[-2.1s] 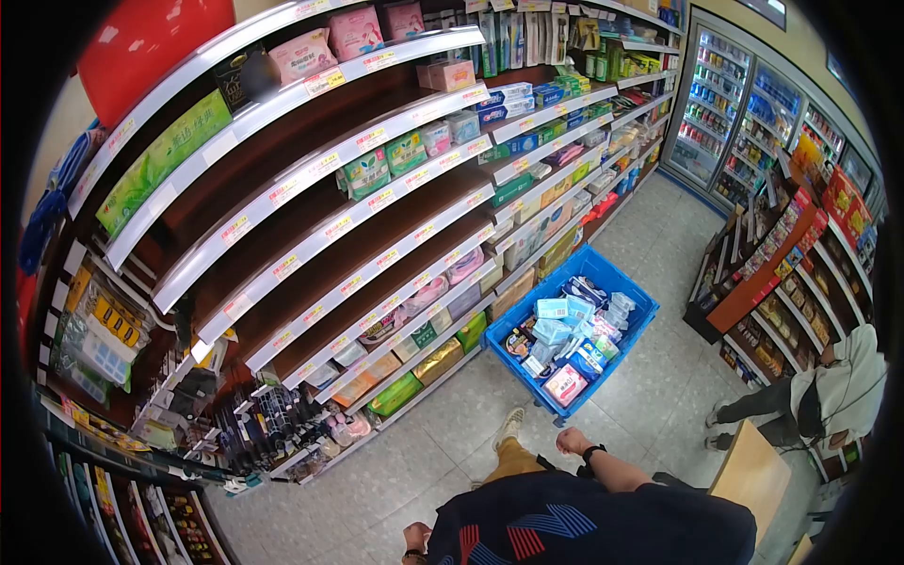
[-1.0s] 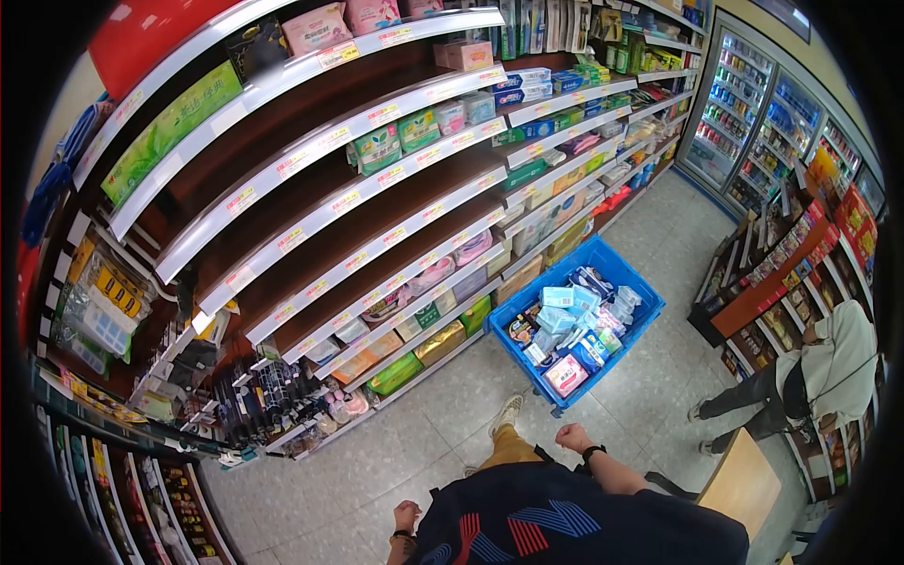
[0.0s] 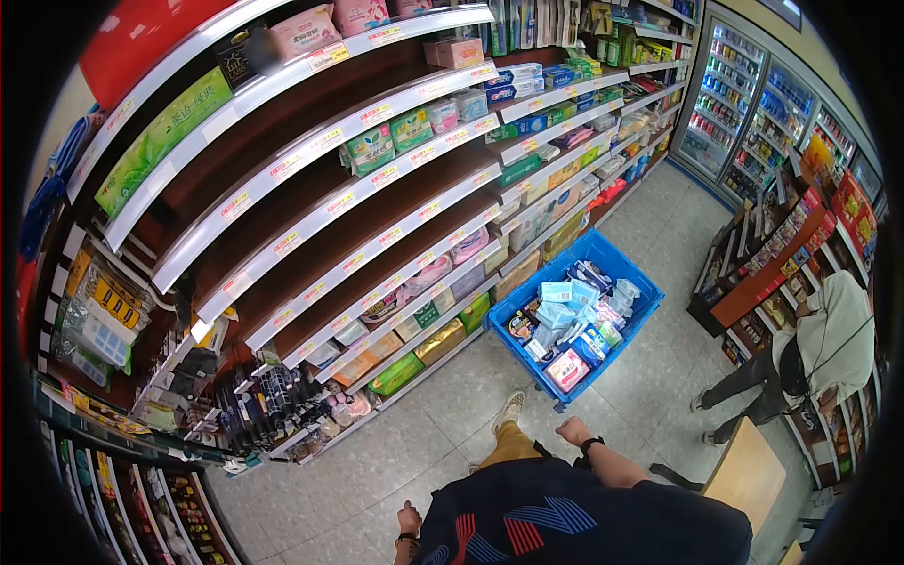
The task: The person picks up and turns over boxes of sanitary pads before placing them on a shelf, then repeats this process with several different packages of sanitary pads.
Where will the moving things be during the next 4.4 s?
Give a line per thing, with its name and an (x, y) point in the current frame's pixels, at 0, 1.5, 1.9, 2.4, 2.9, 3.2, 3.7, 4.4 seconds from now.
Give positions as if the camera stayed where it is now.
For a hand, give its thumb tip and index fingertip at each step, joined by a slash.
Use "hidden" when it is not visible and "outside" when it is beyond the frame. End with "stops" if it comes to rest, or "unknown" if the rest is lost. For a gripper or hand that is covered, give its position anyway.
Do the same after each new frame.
left hand: (410, 498)/(412, 512) (424, 511)/(420, 509) (424, 507)/(420, 506) (424, 506)/(422, 504) (425, 510)/(423, 506) (427, 510)/(425, 507) (427, 505)/(427, 506) (431, 516)/(430, 515)
right hand: (555, 430)/(562, 433) (564, 443)/(570, 443) (565, 444)/(569, 443) (564, 442)/(568, 442) (563, 443)/(567, 443) (563, 441)/(567, 440) (565, 442)/(571, 441) (578, 441)/(581, 442)

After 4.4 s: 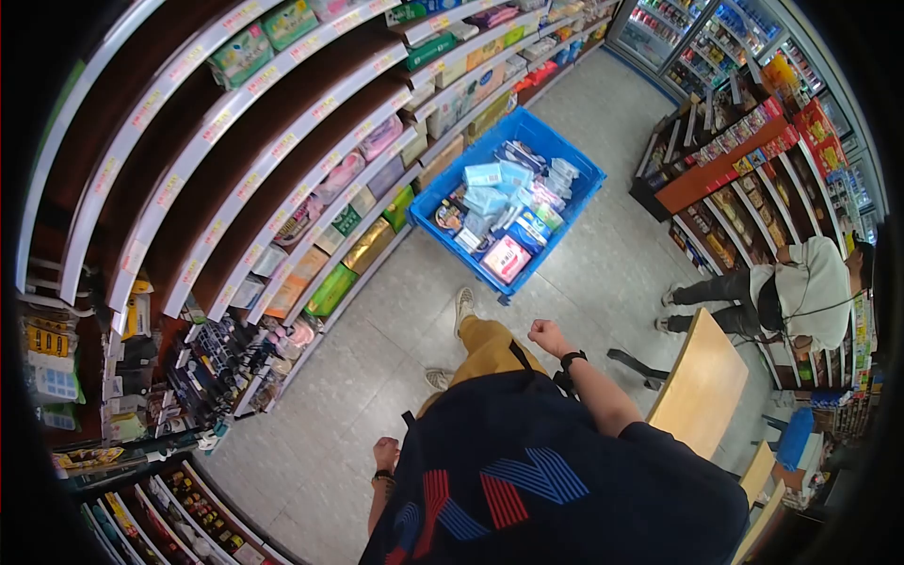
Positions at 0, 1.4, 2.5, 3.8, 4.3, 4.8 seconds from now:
light blue sanitary pad pack: (483, 175) (483, 175) (459, 252) (406, 277) (403, 243) (409, 252)
light blue sanitary pad pack: (484, 201) (484, 201) (484, 201) (476, 212) (483, 141) (476, 156)
left hand: (395, 440)/(394, 440) (426, 393)/(426, 392) (434, 241)/(448, 239) (410, 285)/(396, 278) (423, 236)/(378, 231) (404, 239)/(377, 234)
right hand: (529, 337)/(533, 338) (528, 213)/(525, 210) (489, 224)/(464, 210) (475, 219)/(477, 199) (498, 144)/(481, 133) (489, 143)/(468, 134)

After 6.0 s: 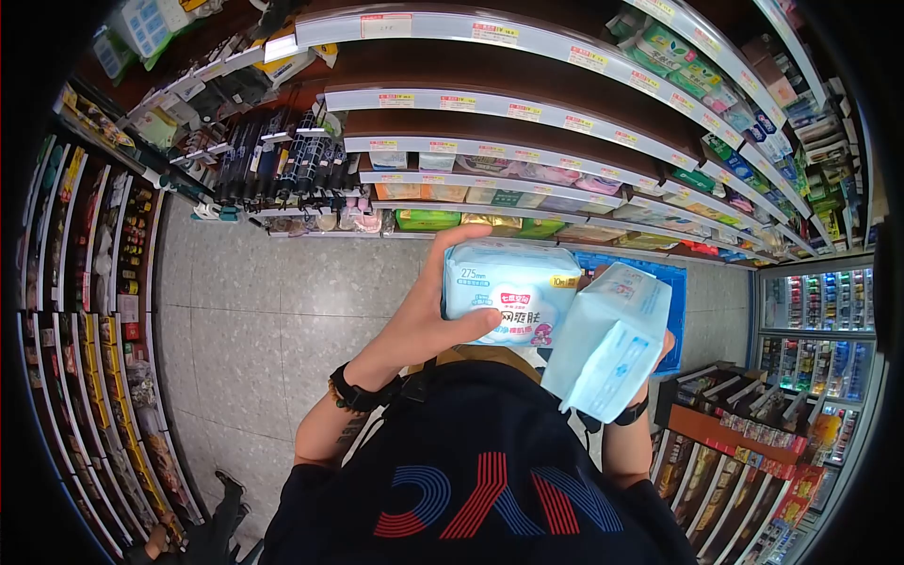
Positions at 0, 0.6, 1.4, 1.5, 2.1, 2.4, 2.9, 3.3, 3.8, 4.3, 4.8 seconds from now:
light blue sanitary pad pack: (508, 294) (534, 294) (553, 269) (554, 276) (552, 302) (555, 304) (535, 320) (642, 194) (768, 45) (749, 24) (705, 1)
light blue sanitary pad pack: (610, 342) (622, 339) (625, 258) (621, 249) (600, 244) (593, 246) (569, 282) (653, 243) (773, 119) (768, 120) (761, 69)
left hand: (500, 319)/(482, 229) (510, 315)/(507, 233) (540, 239)/(542, 235) (538, 239)/(547, 244) (534, 242)/(544, 254) (537, 246)/(547, 258) (524, 264)/(534, 260) (643, 268)/(616, 166) (768, 82)/(755, 26) (748, 33)/outside (704, 2)/outside
right hand: (663, 327)/(606, 278) (683, 327)/(614, 273) (689, 268)/(645, 239) (685, 259)/(640, 235) (660, 223)/(616, 229) (649, 224)/(606, 235) (609, 286)/(591, 245) (694, 256)/(689, 181) (814, 146)/(797, 98) (805, 140)/(793, 112) (786, 87)/(792, 70)

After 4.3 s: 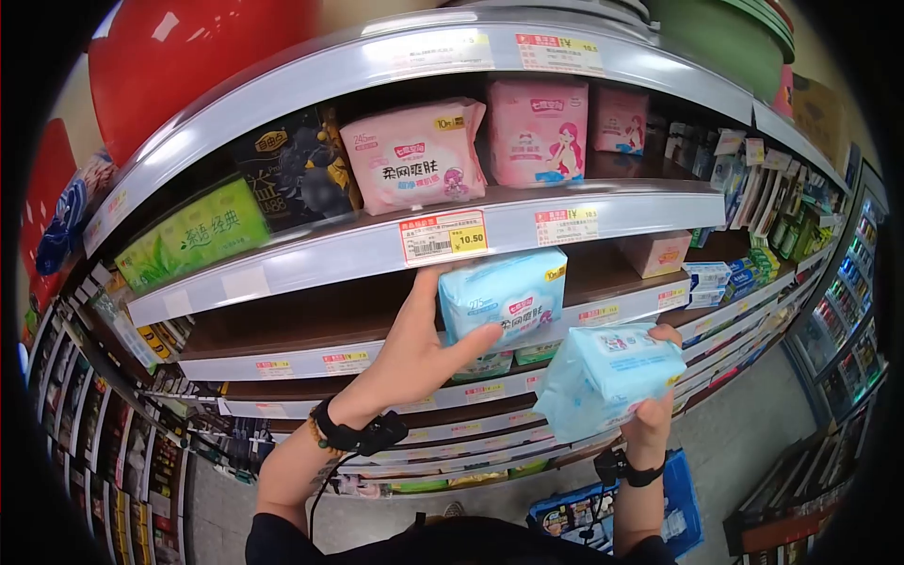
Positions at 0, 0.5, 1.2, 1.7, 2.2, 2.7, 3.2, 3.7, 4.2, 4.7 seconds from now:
light blue sanitary pad pack: (504, 301) (489, 255) hidden hidden hidden (408, 155) stops
light blue sanitary pad pack: (612, 379) (579, 315) (510, 282) (492, 279) stops
left hand: (496, 332)/(465, 257) (480, 278)/(464, 235) (440, 306)/(445, 290) (465, 298)/(444, 251) (473, 305)/(458, 249) (454, 316)/(431, 251) (437, 501)/(441, 492) (414, 520)/(410, 521) outside outside
right hand: (644, 406)/(652, 328) (599, 341)/(623, 273) (527, 276)/(541, 220) (516, 290)/(540, 225) (502, 303)/(523, 229) (520, 304)/(550, 240) outside outside (638, 514)/(641, 520) (641, 507)/(648, 512)

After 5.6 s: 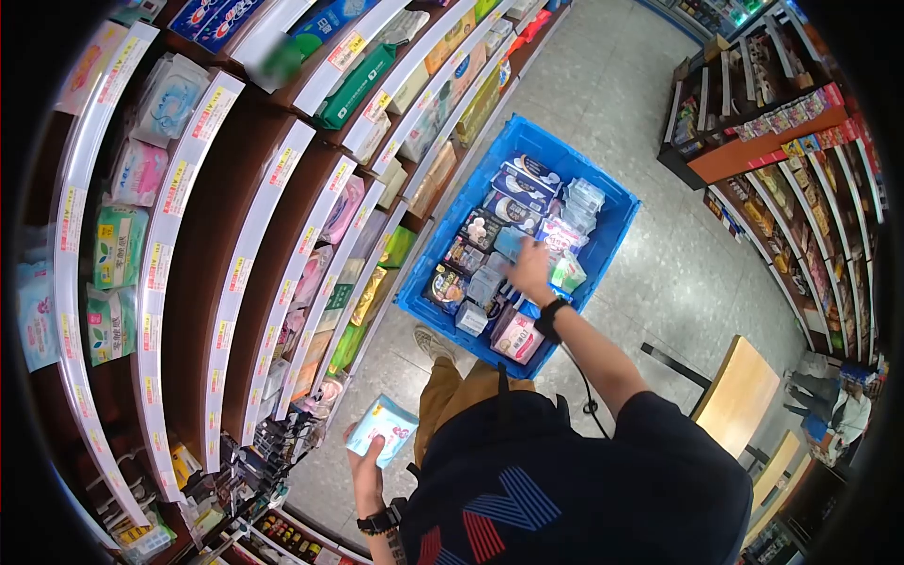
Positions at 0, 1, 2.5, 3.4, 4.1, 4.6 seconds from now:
light blue sanitary pad pack: (383, 431) (364, 445) (304, 509) (347, 504) (336, 510) (318, 481)
light blue sanitary pad pack: (511, 244) (509, 263) (51, 386) hidden (46, 185) hidden
left hand: (382, 438)/(362, 423) (361, 456)/(345, 443) (302, 546)/(286, 493) (340, 541)/(321, 501) (331, 548)/(314, 506) (315, 507)/(300, 468)
right hand: (498, 268)/(519, 247) (518, 274)/(529, 235) (87, 378)/(40, 283) unknown

